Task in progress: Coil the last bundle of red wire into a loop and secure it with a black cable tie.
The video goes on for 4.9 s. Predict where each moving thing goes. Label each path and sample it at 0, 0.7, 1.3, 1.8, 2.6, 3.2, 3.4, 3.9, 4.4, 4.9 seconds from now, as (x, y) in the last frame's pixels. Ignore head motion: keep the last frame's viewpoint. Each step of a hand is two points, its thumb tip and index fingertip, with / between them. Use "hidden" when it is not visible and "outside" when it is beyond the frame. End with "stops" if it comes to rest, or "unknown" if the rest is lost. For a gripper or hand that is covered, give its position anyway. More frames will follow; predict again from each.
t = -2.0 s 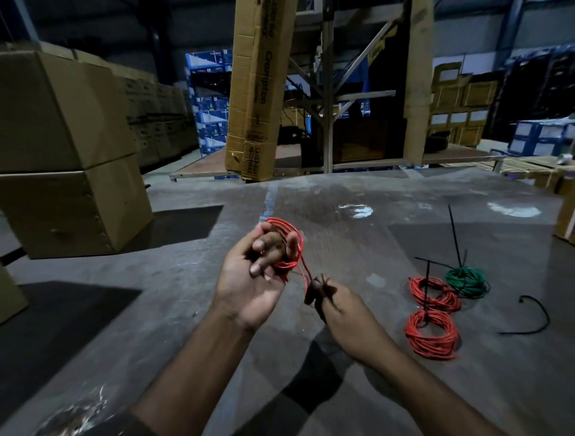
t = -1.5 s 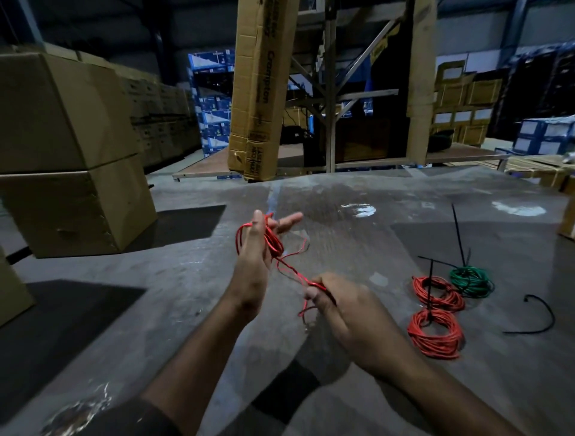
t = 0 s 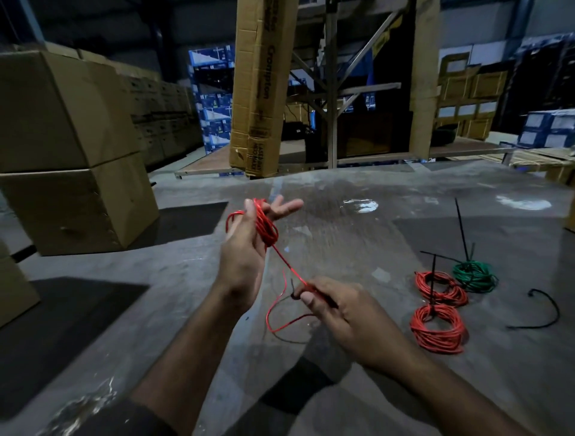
red wire coil: (261, 223) (293, 257) (243, 227) (302, 260) (261, 238) (328, 292) (334, 296) (331, 275) (332, 272) (330, 276)
left hand: (252, 205)/(282, 210) (284, 237)/(305, 242) (266, 229)/(272, 210) (311, 247)/(312, 272) (279, 231)/(304, 237) (323, 270)/(322, 300) (335, 289)/(325, 305) (321, 246)/(336, 282) (317, 240)/(334, 280) (342, 265)/(341, 295)
right hand: (303, 291)/(295, 295) (319, 248)/(322, 270) (292, 307)/(292, 316) (330, 232)/(340, 245) (296, 312)/(300, 318) (335, 259)/(333, 273) (336, 267)/(341, 287) (344, 254)/(342, 266) (342, 250)/(339, 263) (345, 256)/(343, 272)

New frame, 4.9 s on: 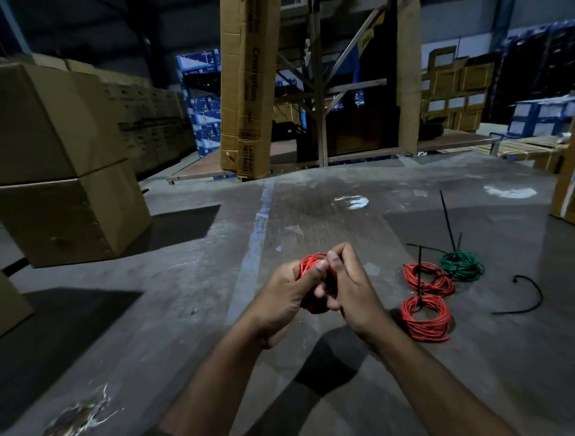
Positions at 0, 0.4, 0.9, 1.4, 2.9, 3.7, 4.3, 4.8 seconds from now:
red wire coil: (314, 272) (320, 270) (316, 265) (329, 260) (291, 276) (311, 289) (306, 293) (316, 284)
left hand: (326, 260)/(325, 290) (326, 259)/(333, 259) (308, 247)/(325, 256) (327, 249)/(312, 255) (285, 262)/(292, 274) (305, 267)/(312, 283) (300, 263)/(311, 288) (306, 262)/(310, 281)
right hand: (329, 251)/(328, 268) (332, 248)/(330, 262) (329, 246)/(328, 259) (350, 234)/(341, 245) (290, 288)/(295, 275) (327, 254)/(323, 262) (321, 269)/(310, 262) (329, 266)/(310, 279)

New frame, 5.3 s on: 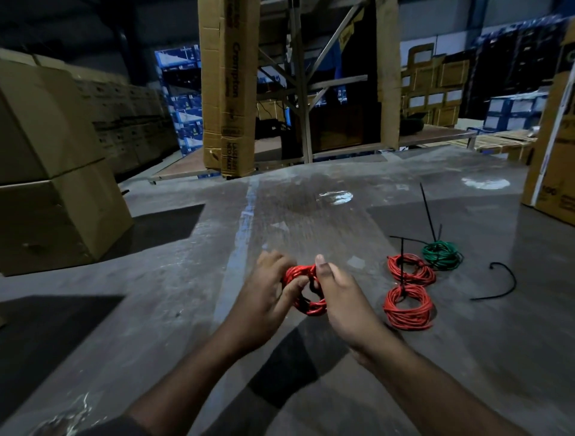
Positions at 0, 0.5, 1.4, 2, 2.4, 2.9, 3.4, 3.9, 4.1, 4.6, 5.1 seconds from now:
red wire coil: (306, 289) (380, 307) (401, 284) (403, 272) (348, 264) (306, 267) (290, 266) (299, 266) (300, 271) (289, 275) (294, 276)
black cable tie: (515, 286) (515, 286) (487, 298) (489, 296) (486, 271) (399, 264) (332, 283) (318, 273) (292, 271) (278, 269) (277, 259)
left hand: (305, 273)/(300, 279) (373, 275)/(378, 305) (383, 262)/(396, 287) (388, 252)/(405, 269) (336, 242)/(345, 260) (290, 255)/(299, 270) (276, 253)/(289, 265) (284, 252)/(297, 258) (274, 248)/(304, 264) (268, 258)/(288, 276) (278, 264)/(290, 273)
right hand: (318, 254)/(302, 283) (385, 266)/(386, 304) (490, 261)/(479, 259) (504, 270)/(490, 270) (488, 241)/(480, 232) (398, 243)/(393, 236) (338, 260)/(338, 257) (331, 250)/(330, 249) (316, 258)/(315, 249) (290, 292)/(288, 282) (294, 288)/(294, 278)

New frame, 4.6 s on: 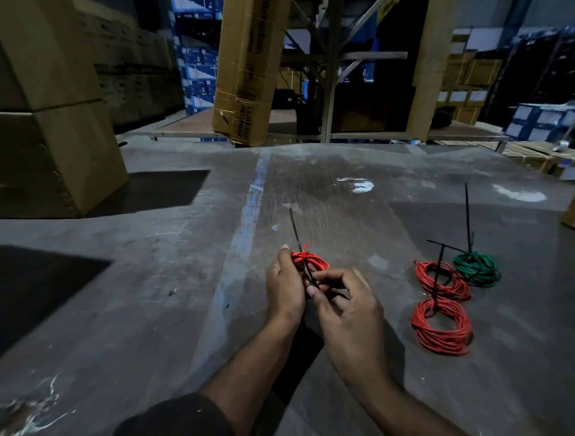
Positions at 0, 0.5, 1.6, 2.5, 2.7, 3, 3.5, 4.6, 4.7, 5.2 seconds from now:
red wire coil: (309, 268) (316, 270) (337, 289) (336, 287) (334, 287) (336, 288) (336, 288) (331, 282) stops
black cable tie: (305, 263) (302, 249) (344, 246) (345, 246) (344, 245) (344, 245) (344, 245) (339, 245) (342, 246) (344, 246)
left hand: (286, 244)/(308, 268) (298, 253)/(312, 267) (324, 246)/(347, 257) (325, 245)/(343, 251) (322, 244)/(342, 251) (324, 244)/(342, 251) (323, 245)/(341, 254) (320, 241)/(337, 253) (322, 242)/(339, 254) (324, 244)/(341, 255)
right hand: (311, 289)/(313, 278) (316, 286)/(320, 276) (361, 249)/(368, 237) (365, 247)/(366, 238) (364, 248)/(364, 239) (364, 248)/(364, 239) (362, 248)/(363, 240) (363, 253)/(359, 245) stops

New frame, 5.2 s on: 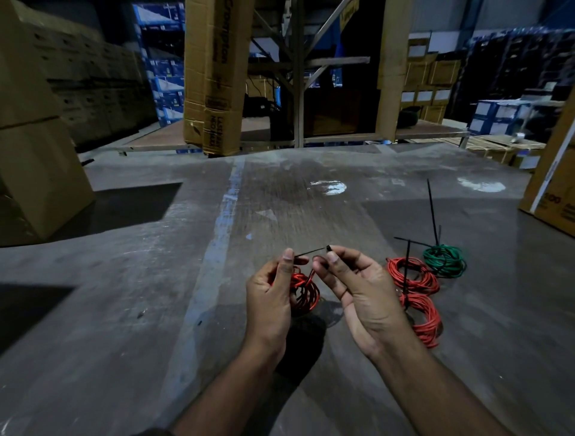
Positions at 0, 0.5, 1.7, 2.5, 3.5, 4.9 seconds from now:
red wire coil: (303, 290) (305, 292) (308, 297) (309, 298) (284, 296) (316, 293)
black cable tie: (310, 252) (313, 252) (318, 261) (314, 257) (325, 291) (339, 241)
left hand: (290, 251)/(309, 260) (291, 251)/(310, 261) (304, 258)/(317, 258) (305, 257)/(314, 258) (285, 252)/(285, 264) (304, 277)/(316, 280)
right hand: (328, 256)/(328, 250) (331, 256)/(330, 249) (311, 270)/(319, 268) (317, 268)/(310, 262) (351, 254)/(355, 252) (368, 291)/(369, 285)

